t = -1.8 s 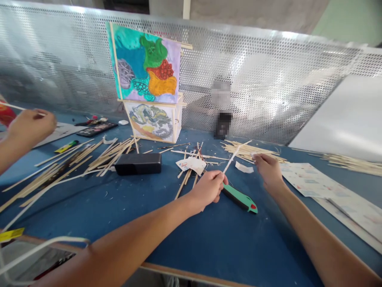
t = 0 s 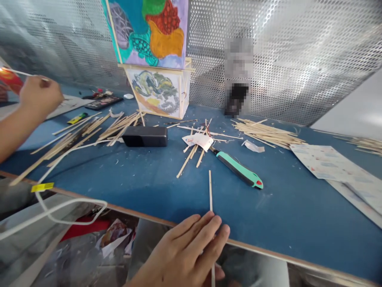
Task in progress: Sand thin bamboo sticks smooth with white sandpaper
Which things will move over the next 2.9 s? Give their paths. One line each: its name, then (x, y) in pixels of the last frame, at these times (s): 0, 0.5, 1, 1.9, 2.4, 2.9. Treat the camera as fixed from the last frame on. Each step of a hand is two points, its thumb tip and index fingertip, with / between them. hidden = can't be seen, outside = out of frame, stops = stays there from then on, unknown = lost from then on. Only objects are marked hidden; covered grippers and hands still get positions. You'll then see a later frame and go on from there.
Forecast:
thin bamboo stick: (212, 227) (212, 209) (213, 203) (215, 204) (212, 199) (207, 198)
small white sandpaper piece: hidden (248, 145) (246, 150) (212, 193) (213, 196) hidden
left hand: (219, 261)/(228, 231) (217, 244)/(232, 231) (214, 235)/(228, 208) (209, 239)/(217, 234) (201, 237)/(209, 227) (192, 233)/(202, 224)

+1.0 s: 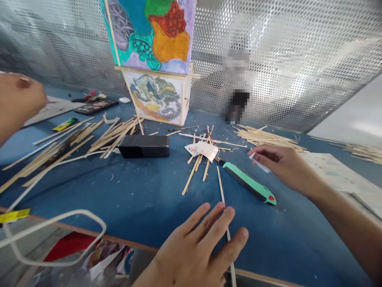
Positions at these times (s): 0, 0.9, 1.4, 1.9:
thin bamboo stick: (227, 226) (229, 226) (227, 221) (222, 220)
small white sandpaper piece: (258, 162) (225, 212) (226, 215) hidden
left hand: (233, 268)/(247, 234) (229, 274)/(235, 265) (221, 275)/(226, 258) (208, 269)/(218, 254)
right hand: (252, 156)/(247, 157) (244, 222)/(220, 209) (255, 223)/(226, 221) unknown

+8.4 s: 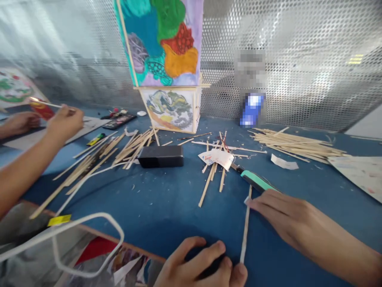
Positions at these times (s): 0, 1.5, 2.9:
thin bamboo stick: (245, 235) (237, 230) (239, 232)
small white sandpaper piece: (248, 202) (246, 193) (243, 207)
left hand: (236, 269)/(243, 267) (240, 284)/(228, 269) (231, 267)/(231, 267)
right hand: (268, 210)/(243, 203) (264, 211)/(241, 207) (262, 221)/(243, 212)

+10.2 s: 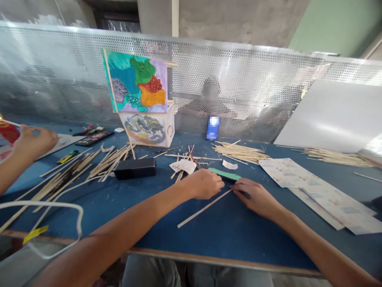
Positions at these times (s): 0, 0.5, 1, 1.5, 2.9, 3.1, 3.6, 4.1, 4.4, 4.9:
thin bamboo stick: (206, 207) (213, 203) (216, 201) stops
small white sandpaper piece: (233, 188) (231, 186) (226, 190) (227, 189) (224, 192) (232, 185) (225, 192) (229, 188) (224, 193) (231, 185)
left hand: (220, 193)/(219, 188) (244, 240)/(233, 207) (238, 229)/(230, 202) (239, 234)/(230, 204) (239, 231)/(228, 204) (239, 232)/(229, 206) (239, 233)/(229, 205) (239, 231)/(229, 206) stops

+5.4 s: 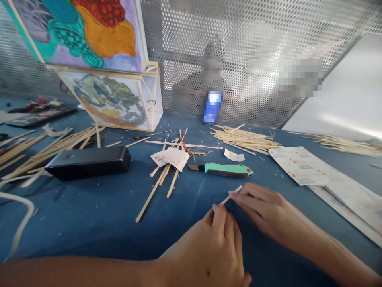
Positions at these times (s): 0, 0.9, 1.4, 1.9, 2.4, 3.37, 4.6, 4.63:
small white sandpaper piece: (232, 194) (236, 188) (229, 193) (235, 188) (232, 191) (237, 185) (232, 190) (229, 192)
right hand: (242, 200)/(230, 201) (249, 201)/(234, 194) (250, 201)/(226, 191) (250, 201)/(228, 192) (251, 202)/(228, 192) (251, 199)/(232, 189) (247, 203)/(228, 191) (247, 203)/(227, 191)

